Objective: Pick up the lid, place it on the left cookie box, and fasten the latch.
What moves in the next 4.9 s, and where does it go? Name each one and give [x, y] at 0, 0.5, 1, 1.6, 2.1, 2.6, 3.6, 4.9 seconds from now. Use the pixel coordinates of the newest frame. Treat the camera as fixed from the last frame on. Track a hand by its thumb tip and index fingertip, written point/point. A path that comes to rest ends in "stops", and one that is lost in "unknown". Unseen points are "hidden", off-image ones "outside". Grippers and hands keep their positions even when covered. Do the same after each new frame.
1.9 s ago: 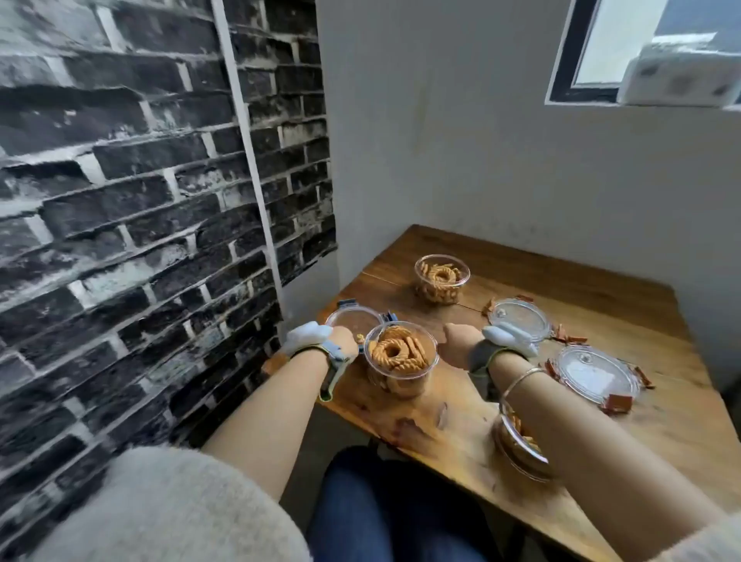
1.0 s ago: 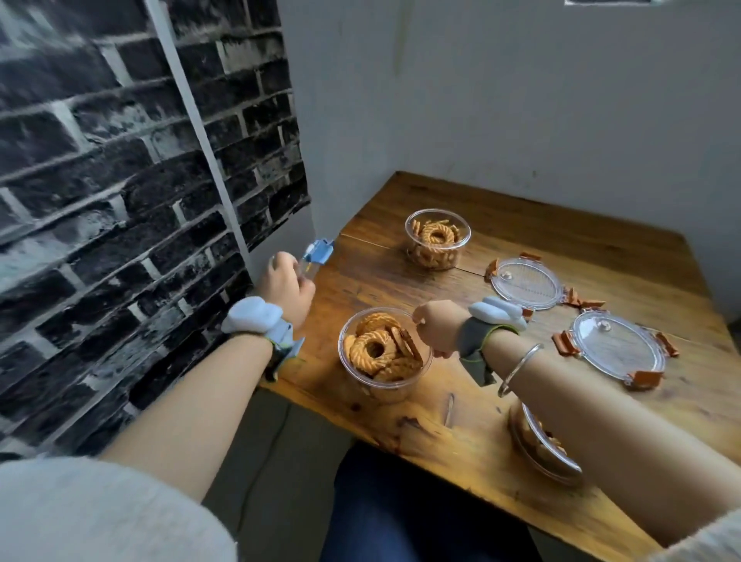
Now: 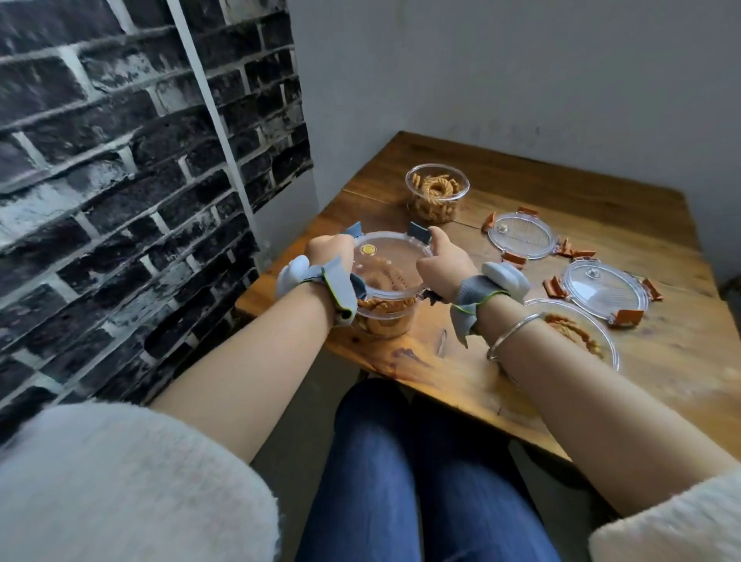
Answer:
clear lid with blue latches: [387, 264] [379, 278] stops
left hand: [348, 244]/[347, 247] [338, 265]/[348, 262] [355, 250]/[351, 264] [349, 251]/[348, 247] [348, 250]/[347, 249] [340, 248]/[345, 238] [344, 305]/[371, 264] [344, 304]/[369, 269]
right hand: [422, 262]/[427, 222] [415, 277]/[415, 255] [396, 264]/[396, 262] [405, 252]/[410, 248] [406, 253]/[408, 248] [403, 251]/[406, 242] [406, 252]/[406, 248] [409, 314]/[407, 290]

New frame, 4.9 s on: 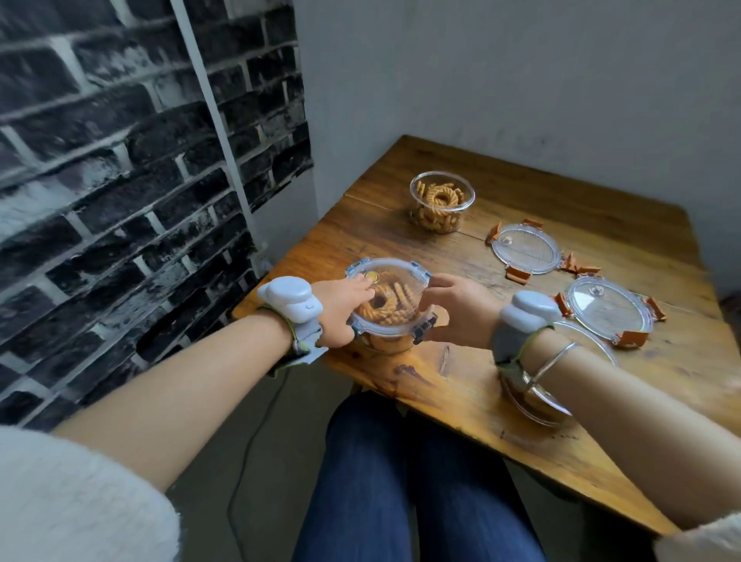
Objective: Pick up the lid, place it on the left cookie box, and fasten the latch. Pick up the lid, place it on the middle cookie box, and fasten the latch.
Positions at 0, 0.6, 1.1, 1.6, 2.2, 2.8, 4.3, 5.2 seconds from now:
clear lid with blue latches: [389, 295] [359, 268] [343, 257] [342, 261] [360, 271] stops
clear round cookie box: [389, 312] [360, 281] [346, 270] [344, 275] [362, 285] stops
clear lid with orange latches: [526, 248] [526, 248] [526, 248] [527, 239] [602, 254] [525, 283] [513, 333] [508, 342]
clear round cookie box: [556, 375] [556, 375] [556, 375] [556, 375] [576, 373] [523, 361] [522, 364] [514, 365]
left hand: [349, 316]/[374, 279] [317, 250]/[318, 259] [407, 238]/[390, 250] [401, 244]/[387, 257] [539, 331]/[524, 324] [488, 262]/[489, 275] [504, 311]/[502, 310] [489, 304]/[483, 283]
right hand: [415, 329]/[414, 303] [381, 284]/[385, 296] [510, 264]/[523, 275] [509, 258]/[511, 253] [635, 236]/[623, 205] [575, 290]/[583, 240] [554, 324]/[542, 308] [552, 314]/[548, 296]

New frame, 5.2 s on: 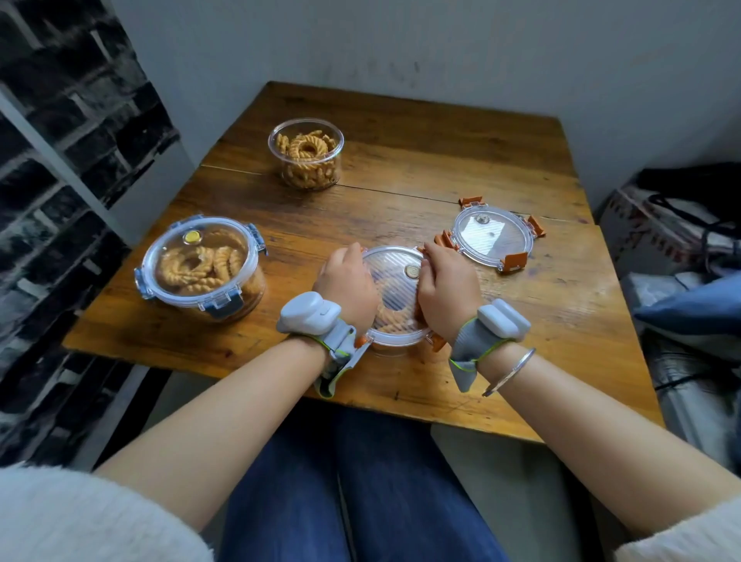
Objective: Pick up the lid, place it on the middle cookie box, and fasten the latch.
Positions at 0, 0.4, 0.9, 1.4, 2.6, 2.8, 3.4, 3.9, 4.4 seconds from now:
left hand: [360, 260]/[355, 238] [359, 255]/[354, 232] [358, 253]/[351, 230] [352, 302]/[386, 270] [361, 327]/[396, 268] [363, 325]/[396, 267] [360, 329]/[393, 274] [359, 321]/[390, 278] [348, 302]/[365, 248]
right hand: [425, 257]/[422, 237] [429, 254]/[426, 232] [432, 255]/[423, 238] [432, 258]/[423, 246] [430, 257]/[421, 239] [430, 258]/[421, 240] [418, 342]/[411, 269] [423, 339]/[409, 270] [397, 318]/[409, 240]

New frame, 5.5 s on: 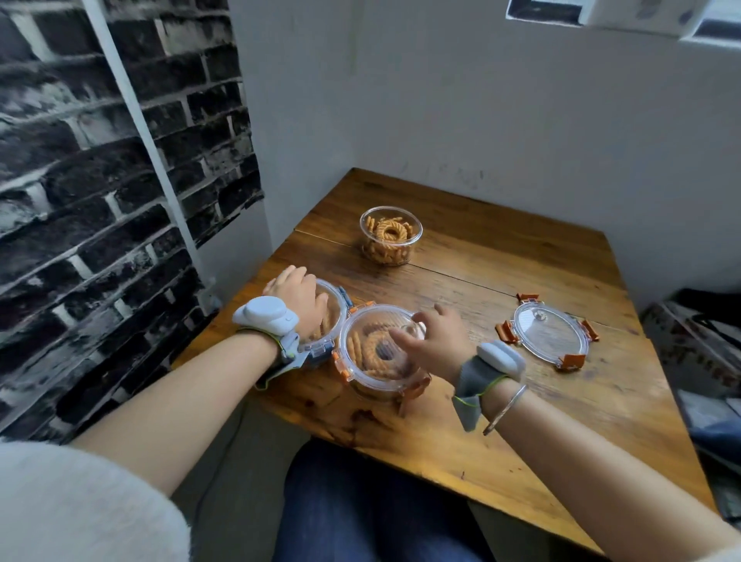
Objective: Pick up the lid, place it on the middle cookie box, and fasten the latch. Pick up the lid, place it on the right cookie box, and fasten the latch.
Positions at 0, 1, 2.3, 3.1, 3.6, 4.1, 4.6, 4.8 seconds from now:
clear lid with orange latches: [550, 333] [550, 333] [582, 342] [518, 359] [498, 376] stops
clear round cookie box: [390, 235] [458, 291] [488, 393] stops
left hand: [320, 291]/[309, 277] [329, 278]/[328, 278] [482, 355]/[475, 347] [500, 377]/[475, 308] [481, 379]/[450, 326] [462, 396]/[451, 348] [478, 342]/[464, 340] [480, 340]/[466, 337]
right hand: [391, 329]/[410, 328] [467, 306]/[473, 300] [582, 332]/[573, 328] [552, 345]/[558, 351] [524, 359]/[534, 376] [531, 359]/[530, 342] [530, 352]/[524, 346] [530, 352]/[525, 346]

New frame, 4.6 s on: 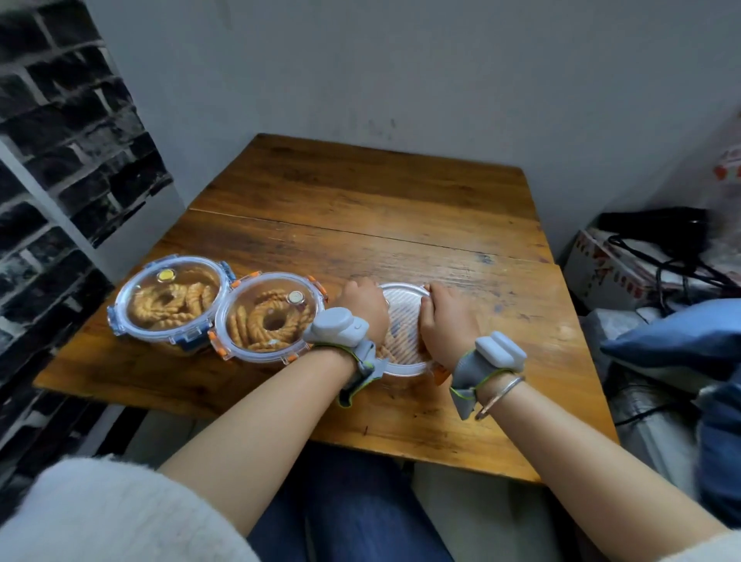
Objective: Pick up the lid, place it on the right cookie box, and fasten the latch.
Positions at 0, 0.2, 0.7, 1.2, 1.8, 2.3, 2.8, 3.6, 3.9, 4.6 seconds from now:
clear lid with orange latches: [401, 328] [400, 329] [402, 329] [402, 327] [398, 327] [398, 327] [397, 328] [401, 327] [398, 326] [375, 332]
clear round cookie box: [401, 346] [400, 348] [402, 348] [401, 347] [397, 346] [398, 348] [397, 348] [400, 346] [398, 347] [377, 348]
left hand: [370, 293]/[362, 294] [371, 291]/[364, 291] [368, 291]/[360, 288] [364, 284]/[364, 276] [366, 357]/[394, 308] [371, 358]/[401, 318] [318, 392]/[345, 356] [361, 352]/[381, 327] [365, 355]/[385, 324] [361, 364]/[370, 311]
right hand: [425, 294]/[424, 289] [426, 294]/[425, 289] [427, 294]/[427, 284] [428, 295]/[426, 280] [428, 295]/[427, 285] [430, 297]/[425, 288] [429, 294]/[426, 279] [454, 400]/[451, 362] [450, 399]/[450, 366] [392, 334]/[403, 304]

